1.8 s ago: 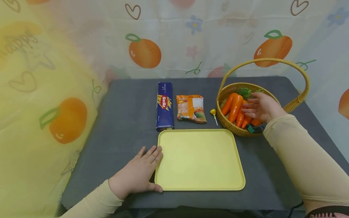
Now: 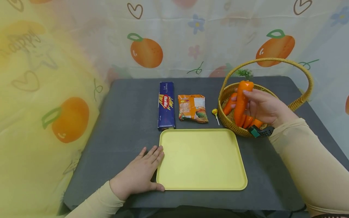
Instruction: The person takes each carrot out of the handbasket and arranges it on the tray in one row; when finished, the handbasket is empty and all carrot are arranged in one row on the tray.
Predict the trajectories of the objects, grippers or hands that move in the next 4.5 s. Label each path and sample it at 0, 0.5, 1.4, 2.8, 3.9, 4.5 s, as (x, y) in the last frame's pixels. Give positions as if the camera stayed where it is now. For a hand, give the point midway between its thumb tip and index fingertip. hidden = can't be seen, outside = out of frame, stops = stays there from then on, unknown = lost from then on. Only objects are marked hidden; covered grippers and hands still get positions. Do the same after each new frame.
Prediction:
orange carrot with green top: (242, 102) (220, 129) (177, 157) (166, 161) stops
right hand: (234, 92) (211, 117) (174, 145) (214, 104) (242, 96) (233, 94)

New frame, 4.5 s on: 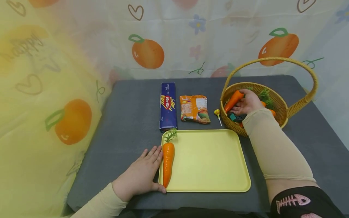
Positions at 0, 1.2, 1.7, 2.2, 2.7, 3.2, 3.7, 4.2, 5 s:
orange carrot with green top: (234, 101) (242, 98) (241, 107) (218, 134) (195, 154) (182, 159) (179, 163) stops
right hand: (235, 94) (233, 89) (228, 97) (207, 123) (189, 140) (185, 145) (184, 148) (192, 142) (257, 99)

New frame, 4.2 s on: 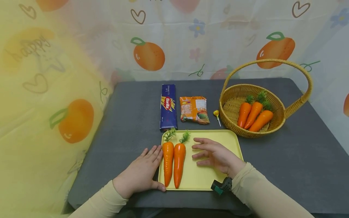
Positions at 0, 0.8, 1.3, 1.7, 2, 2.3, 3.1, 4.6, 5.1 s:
orange carrot with green top: (244, 114) (244, 114) (244, 114) (240, 112) (238, 110) (234, 107) (229, 102) (232, 113) (215, 137)
right hand: (191, 142) (255, 100) (258, 103) (254, 102) (248, 101) (242, 99) (234, 95) (223, 96) (206, 121)

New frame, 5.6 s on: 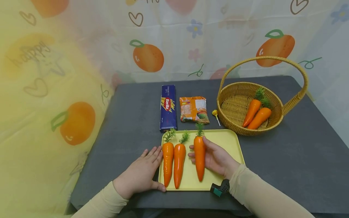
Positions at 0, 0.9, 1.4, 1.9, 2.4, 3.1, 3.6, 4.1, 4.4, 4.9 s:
orange carrot with green top: (200, 156) (189, 162) stops
orange carrot with green top: (252, 111) (252, 111) (252, 111) (252, 111) (252, 111) (252, 111) (246, 109) (232, 101) (229, 99) (229, 97)
right hand: (193, 138) (199, 141) (201, 143) (221, 123) (260, 96) (274, 94) (265, 95) (248, 94) (242, 94) (235, 92)

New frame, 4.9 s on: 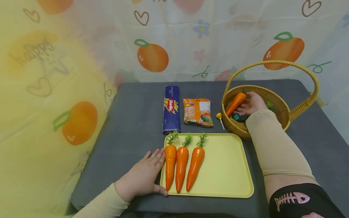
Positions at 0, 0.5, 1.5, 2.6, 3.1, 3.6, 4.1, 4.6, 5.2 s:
orange carrot with green top: (236, 104) (238, 100) (237, 117) (215, 158) (206, 166) stops
right hand: (240, 95) (238, 87) (230, 100) (207, 141) (205, 151) (207, 153) (218, 140) (251, 111) (286, 106)

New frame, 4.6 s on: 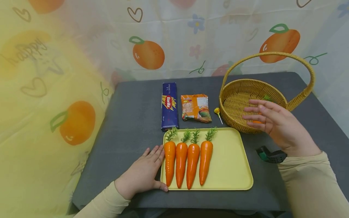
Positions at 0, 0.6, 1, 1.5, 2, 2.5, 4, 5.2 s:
orange carrot with green top: (257, 121) (257, 121) (261, 115) (240, 106) (233, 101) (233, 97) (245, 113) (230, 156)
right hand: (248, 104) (283, 98) (277, 103) (251, 99) (242, 95) (236, 88) (229, 92) (224, 140)

